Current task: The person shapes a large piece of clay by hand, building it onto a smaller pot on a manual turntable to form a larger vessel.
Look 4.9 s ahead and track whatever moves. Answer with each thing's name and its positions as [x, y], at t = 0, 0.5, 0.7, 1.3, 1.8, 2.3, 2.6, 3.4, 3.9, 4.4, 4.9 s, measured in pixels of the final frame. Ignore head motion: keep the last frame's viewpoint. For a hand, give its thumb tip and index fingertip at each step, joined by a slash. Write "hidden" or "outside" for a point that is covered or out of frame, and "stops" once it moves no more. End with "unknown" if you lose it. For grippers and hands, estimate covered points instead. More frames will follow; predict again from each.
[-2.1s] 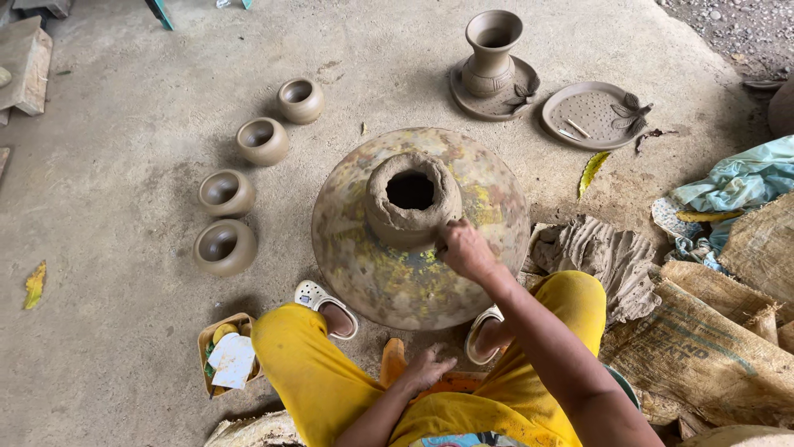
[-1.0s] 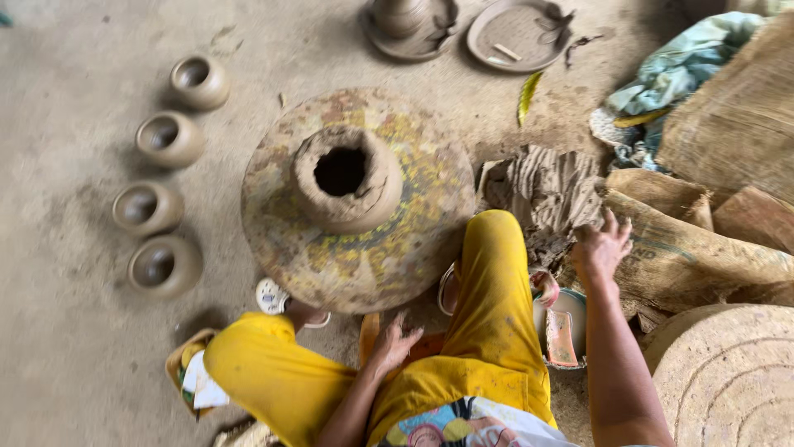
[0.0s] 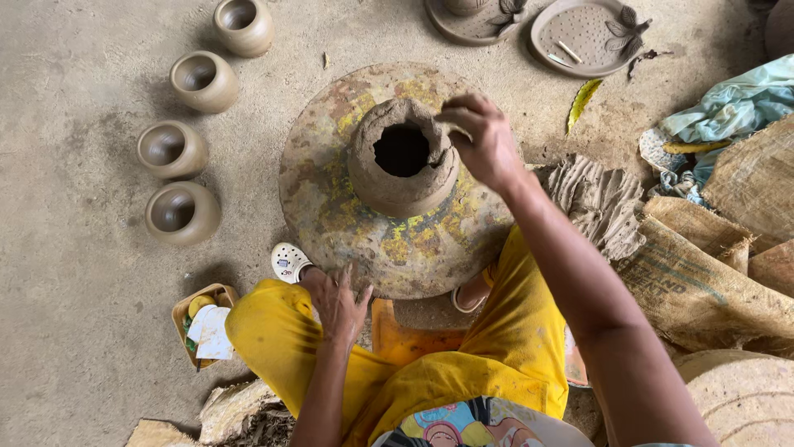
left hand: [372, 287]/[345, 261] [396, 270]/[360, 239] [392, 281]/[361, 252] [410, 225]/[350, 200] [403, 195]/[354, 176] [397, 195]/[348, 175] [378, 174]/[337, 167] [453, 199]/[364, 185] [433, 201]/[354, 175] [360, 202]/[332, 161] [328, 181]/[334, 145]
right hand: [450, 127]/[432, 115] [421, 99]/[420, 108] [429, 108]/[432, 124] [441, 177]/[467, 129] [428, 134]/[420, 117] [432, 81]/[410, 74] [423, 105]/[404, 94] [384, 162]/[375, 150] [389, 184]/[383, 177] [406, 166]/[403, 159] [360, 157]/[350, 157]

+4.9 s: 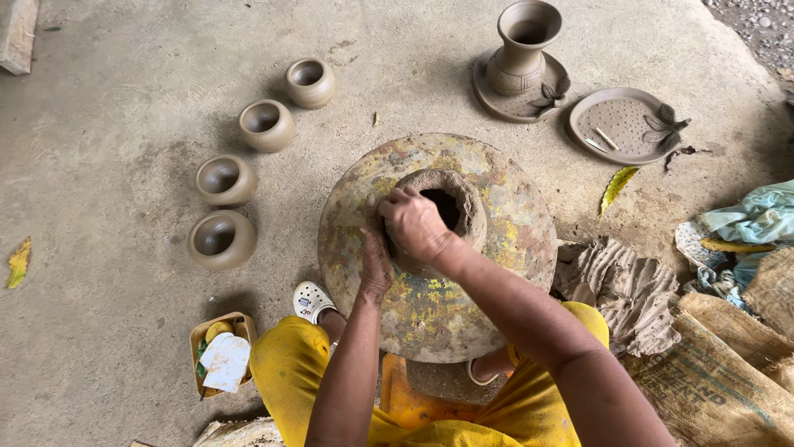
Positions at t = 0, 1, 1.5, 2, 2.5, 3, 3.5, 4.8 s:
left hand: [359, 232]/[369, 198] [433, 228]/[384, 204] [446, 238]/[401, 201] [425, 250]/[373, 223] [448, 247]/[388, 232] [436, 249]/[389, 224] [400, 242]/[375, 213] [450, 272]/[391, 216]
right hand: [392, 213]/[383, 212] [473, 186]/[461, 174] [487, 177]/[472, 163] [497, 165]/[474, 152] [434, 172]/[425, 172] [450, 186]/[448, 168] [407, 205]/[406, 193] [450, 223]/[451, 226]

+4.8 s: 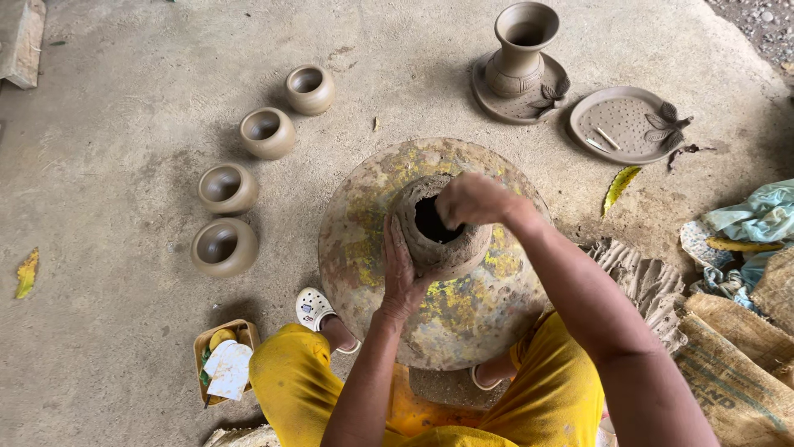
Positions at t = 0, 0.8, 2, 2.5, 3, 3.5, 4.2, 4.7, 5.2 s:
left hand: [447, 270]/[389, 215] [410, 273]/[369, 250] [415, 273]/[377, 244] [405, 264]/[368, 227] [433, 261]/[382, 240] [397, 265]/[356, 241] [327, 272]/[311, 279] [328, 271]/[318, 277] [325, 275]/[319, 281]
right hand: [448, 222]/[449, 225] [431, 164]/[421, 151] [411, 232]/[405, 213] [511, 188]/[527, 161] [442, 162]/[426, 153] [473, 169]/[475, 139] [470, 234]/[467, 222] [460, 265]/[456, 269] [456, 226]/[459, 194]

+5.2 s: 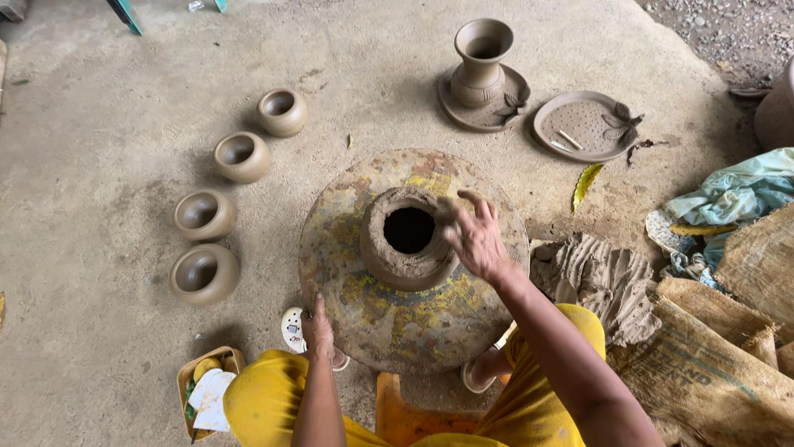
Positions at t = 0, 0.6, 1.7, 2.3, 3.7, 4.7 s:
left hand: [318, 293]/[312, 300] [411, 222]/[423, 156] [400, 199]/[398, 166] [399, 191]/[396, 161] [402, 198]/[404, 185] [408, 202]/[419, 152]
right hand: [441, 230]/[441, 200] [466, 312]/[481, 289] [464, 321]/[481, 313] [471, 292]/[490, 262] [453, 307]/[474, 298] [460, 304]/[470, 301]

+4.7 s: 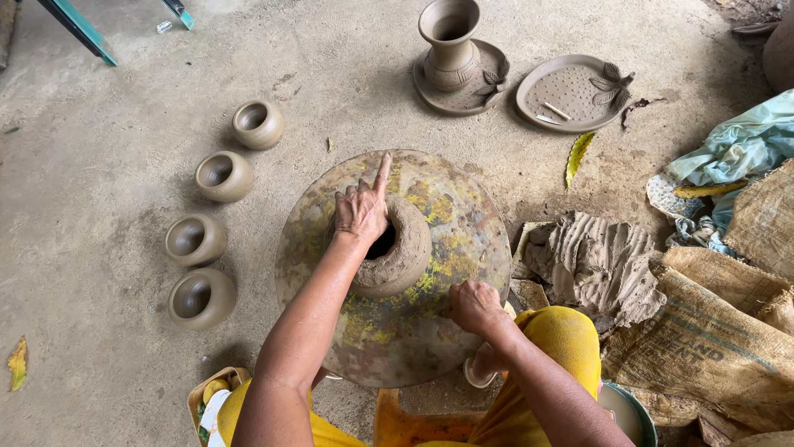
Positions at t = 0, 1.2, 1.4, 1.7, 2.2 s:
left hand: [378, 211]/[380, 157] [377, 211]/[389, 163] [379, 207]/[398, 167] [379, 216]/[388, 163] [382, 207]/[401, 165]
right hand: [450, 309]/[461, 303] [433, 330]/[452, 311] [438, 309]/[453, 301] [451, 302]/[467, 283] [426, 342]/[442, 318]

